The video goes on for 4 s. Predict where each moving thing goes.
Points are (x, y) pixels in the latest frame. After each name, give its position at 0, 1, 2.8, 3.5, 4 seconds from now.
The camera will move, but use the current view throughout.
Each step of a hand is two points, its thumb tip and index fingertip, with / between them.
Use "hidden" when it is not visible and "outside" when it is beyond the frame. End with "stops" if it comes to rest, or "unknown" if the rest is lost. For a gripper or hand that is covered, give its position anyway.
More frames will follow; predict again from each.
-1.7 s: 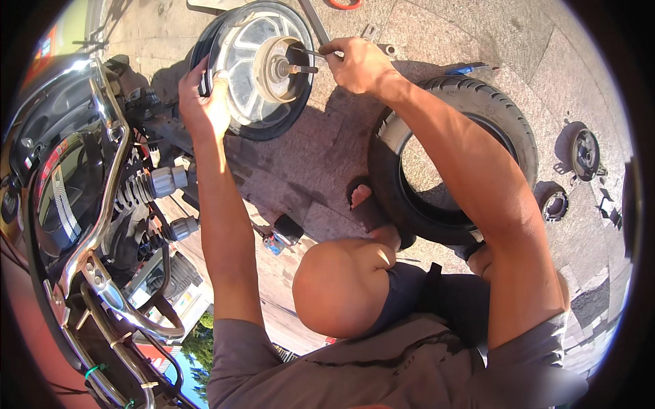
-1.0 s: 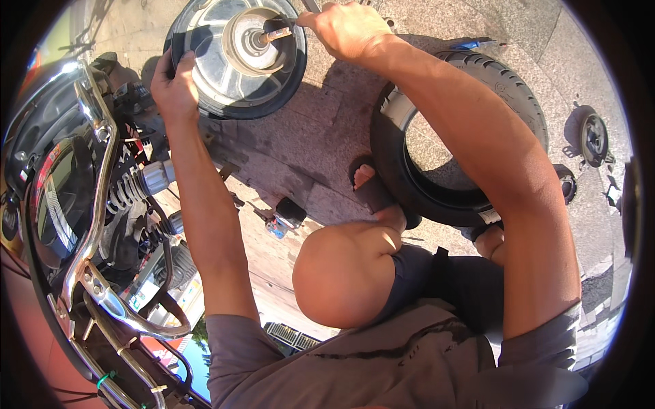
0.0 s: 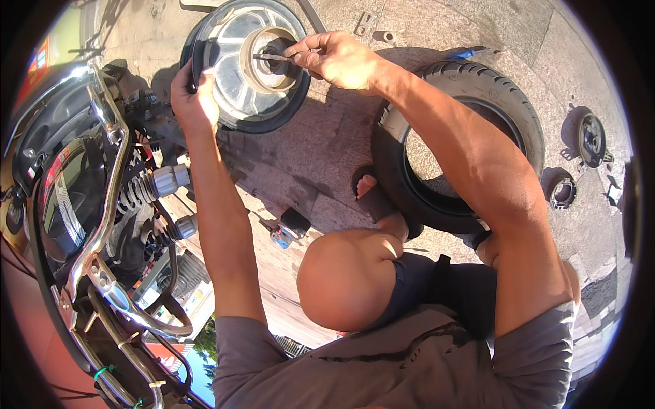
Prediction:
silver hub motor wheel with black rim: (249, 64) (255, 69) (259, 75) stops
clear-handled screwdriver: (287, 58) (323, 84) (336, 45) (339, 65) (338, 67)
left hand: (207, 68)/(195, 60) (232, 70)/(214, 53) (232, 62)/(213, 48) (229, 57)/(212, 44) (229, 57)/(212, 43)
right hand: (292, 60)/(284, 59) (334, 90)/(326, 83) (342, 53)/(335, 48) (341, 58)/(337, 55) (342, 63)/(339, 60)

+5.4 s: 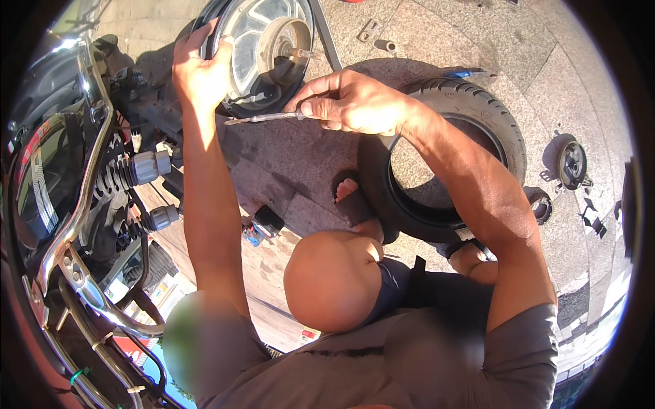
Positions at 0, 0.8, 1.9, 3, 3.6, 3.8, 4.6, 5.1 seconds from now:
silver hub motor wheel with black rim: (258, 53) (254, 58) (251, 60) (253, 58) (259, 55) (254, 55) (276, 62) (290, 80)
clear-handled screwdriver: (285, 116) (330, 139) (324, 92) (311, 94) (418, 22) (432, 30) hidden hidden
left hand: (227, 39)/(216, 20) (228, 70)/(213, 52) (230, 82)/(215, 62) (230, 82)/(214, 62) (235, 65)/(203, 54) (239, 61)/(220, 46) (304, 101)/(247, 79) (261, 129)/(282, 112)
right hand: (311, 115)/(300, 117) (340, 131)/(330, 130) (335, 96)/(327, 93) (327, 93)/(319, 93) (423, 31)/(421, 32) (442, 49)/(434, 47) (257, 6)/outside (265, 14)/(302, 6)

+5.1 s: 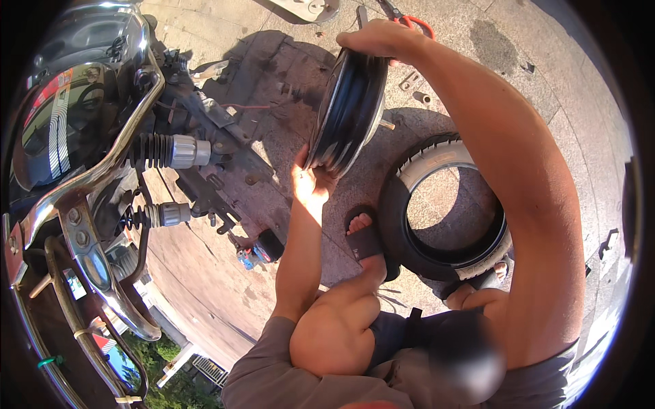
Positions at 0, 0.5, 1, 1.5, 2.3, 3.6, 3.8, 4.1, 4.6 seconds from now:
silver hub motor wheel with black rim: (349, 110) (313, 100) (311, 104) (316, 107) (301, 107) (314, 106) stops
left hand: (293, 152)/(317, 140) (279, 145)/(281, 129) (279, 149)/(277, 133) (298, 160)/(312, 143) (287, 162)/(298, 157) (360, 171)/(355, 160) (379, 171)/(372, 154) (402, 192)/(397, 173) (404, 189)/(402, 171)
right hand: (337, 44)/(363, 47) (343, 58)/(342, 45) (342, 62)/(342, 51) (329, 45)/(324, 29) (285, 40)/(296, 47) (522, 176)/(523, 166) (520, 178)/(523, 168) (516, 178)/(520, 166) (512, 186)/(517, 175)

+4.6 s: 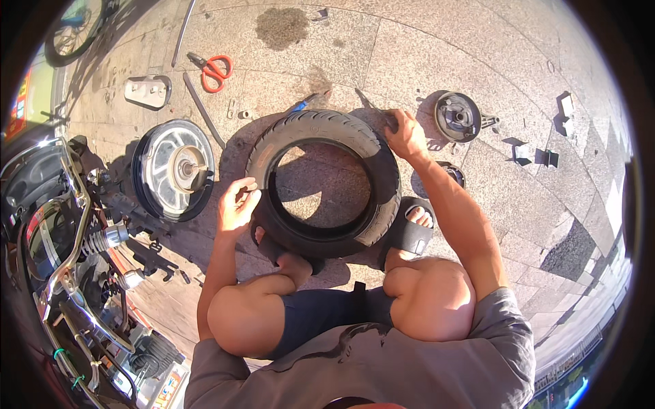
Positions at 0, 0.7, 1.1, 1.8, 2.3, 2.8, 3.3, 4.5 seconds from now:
round metal drum brake backing plate: (457, 117) (457, 117) (457, 117) (452, 115) (451, 116) (451, 110) (435, 114) (394, 133)
left hand: (257, 192)/(252, 179) (244, 164)/(242, 155) (244, 168)/(244, 159) (245, 183)/(243, 172) (246, 186)/(244, 175) (249, 187)/(247, 175) (255, 188)/(251, 176) (312, 120)/(342, 137)
right hand: (387, 127)/(391, 114) (419, 145)/(424, 136) (450, 149)/(454, 146) (480, 117)/(473, 124) (481, 121)/(472, 123) (481, 118)/(469, 116) (468, 118)/(457, 119) (436, 119)/(424, 124)

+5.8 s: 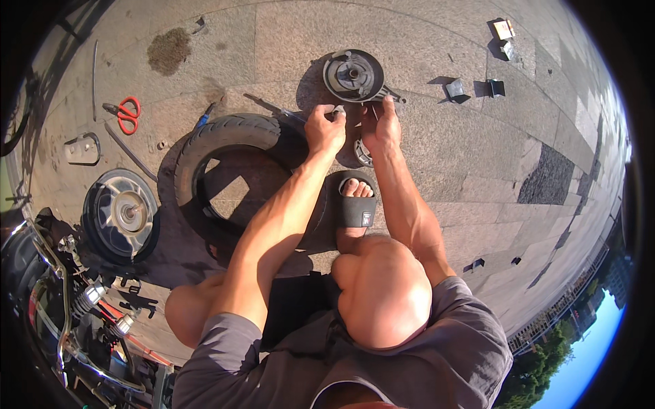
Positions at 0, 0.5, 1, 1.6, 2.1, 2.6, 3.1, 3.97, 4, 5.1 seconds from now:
round metal drum brake backing plate: (353, 76) (345, 68) (335, 74) (343, 71) (340, 73) (313, 26) (151, 106) (174, 130) (175, 132) (173, 114)
left hand: (343, 112)/(331, 108) (346, 112)/(333, 107) (339, 112)/(327, 110) (347, 116)/(332, 116) (339, 109)/(318, 101) (291, 88)/(274, 63) (105, 142)/(160, 75) (101, 140)/(173, 92) (103, 140)/(176, 95) (116, 119)/(177, 94)
right hand: (389, 97)/(377, 96) (382, 88)/(370, 87) (380, 97)/(388, 83) (369, 102)/(378, 89) (370, 102)/(379, 89) (347, 73)/(363, 56) (217, 153)/(202, 125) (239, 142)/(229, 110) (240, 143)/(230, 110) (244, 140)/(238, 107)

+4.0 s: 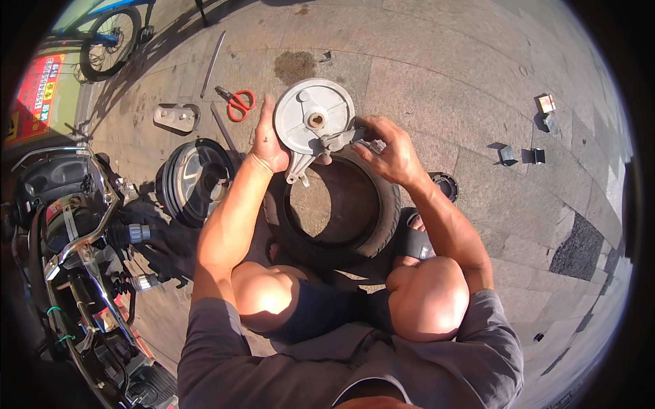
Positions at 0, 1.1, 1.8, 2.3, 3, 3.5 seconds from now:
round metal drum brake backing plate: (315, 118) (314, 106) (308, 100) (308, 97) (330, 101) (371, 155)
left hand: (260, 91)/(323, 93) (273, 85)/(321, 94) (264, 84)/(316, 89) (263, 82)/(316, 85) (286, 99)/(322, 82) (355, 214)/(341, 96)
right hand: (357, 146)/(358, 121) (359, 147)/(361, 122) (352, 157)/(356, 133) (349, 158)/(356, 136) (362, 142)/(370, 112) (370, 141)/(386, 98)

